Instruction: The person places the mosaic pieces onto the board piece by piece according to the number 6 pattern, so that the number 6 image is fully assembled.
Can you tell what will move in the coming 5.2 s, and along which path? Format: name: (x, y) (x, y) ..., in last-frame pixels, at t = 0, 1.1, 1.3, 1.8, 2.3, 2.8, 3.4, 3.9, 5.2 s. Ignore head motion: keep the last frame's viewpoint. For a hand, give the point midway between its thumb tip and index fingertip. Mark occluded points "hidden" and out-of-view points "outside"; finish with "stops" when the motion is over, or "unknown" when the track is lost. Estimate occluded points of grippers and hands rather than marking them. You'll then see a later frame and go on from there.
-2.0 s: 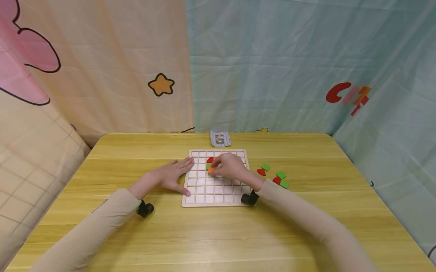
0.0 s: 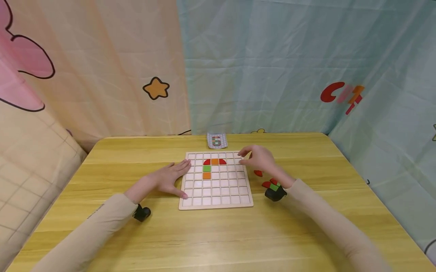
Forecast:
green square tile: (262, 167) (262, 167) (263, 167) (262, 167) (259, 163) (248, 163) (232, 168) (221, 171) (215, 175)
right hand: (238, 160) (262, 168) (262, 169) (262, 168) (259, 164) (246, 165) (230, 170) (220, 174) (217, 175)

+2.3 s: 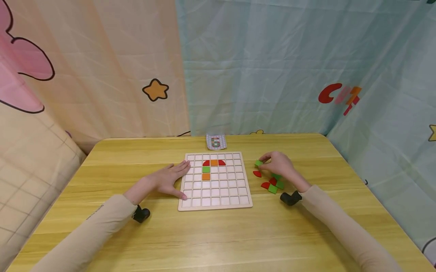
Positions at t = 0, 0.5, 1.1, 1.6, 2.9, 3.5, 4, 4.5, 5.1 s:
green square tile: (258, 163) (247, 163) (231, 169) (220, 172) (214, 176) stops
right hand: (258, 165) (245, 166) (229, 171) (219, 175) (217, 176) (235, 164) (251, 169) (256, 174) (258, 175)

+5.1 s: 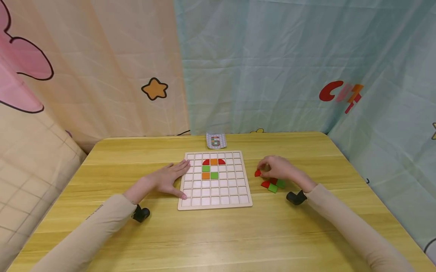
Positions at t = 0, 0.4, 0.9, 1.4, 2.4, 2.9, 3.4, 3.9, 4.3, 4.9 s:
red quarter-circle tile: (258, 173) (257, 172) (256, 173) (255, 174) (236, 172) (225, 172) (222, 174) stops
right hand: (258, 174) (258, 176) (255, 176) (253, 177) (233, 175) (223, 176) (220, 177) (220, 177) (220, 177) (234, 169)

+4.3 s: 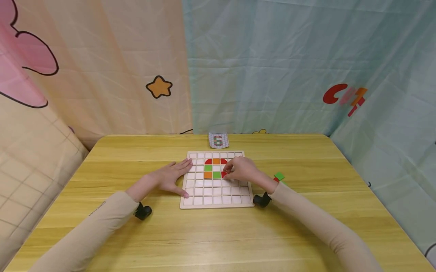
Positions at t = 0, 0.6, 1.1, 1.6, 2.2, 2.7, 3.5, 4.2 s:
green square tile: (279, 176) (279, 176) (279, 176) (279, 176) (279, 176) (280, 176) (278, 172) (262, 173)
right hand: (223, 177) (237, 169) (257, 168) (273, 172) (279, 177) (280, 178) (278, 174) (262, 175)

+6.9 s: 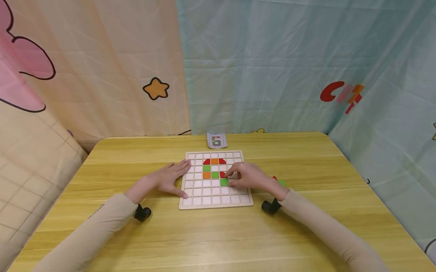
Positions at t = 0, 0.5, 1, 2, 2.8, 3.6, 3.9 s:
right hand: (226, 182) (238, 178) (252, 175) (273, 178) stops

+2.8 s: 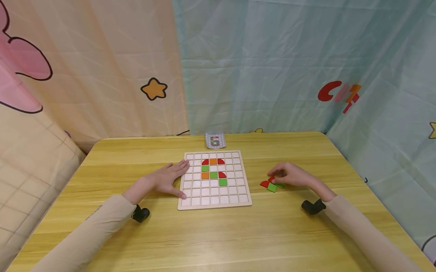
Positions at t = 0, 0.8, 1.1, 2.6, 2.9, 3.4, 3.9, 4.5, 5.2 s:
red quarter-circle tile: (271, 179) (270, 177) (270, 177) (267, 177) (266, 174) (259, 174) (247, 176) (234, 182) (225, 187)
right hand: (269, 179) (270, 179) (269, 180) (266, 180) (265, 177) (257, 177) (245, 179) (231, 184) (223, 189)

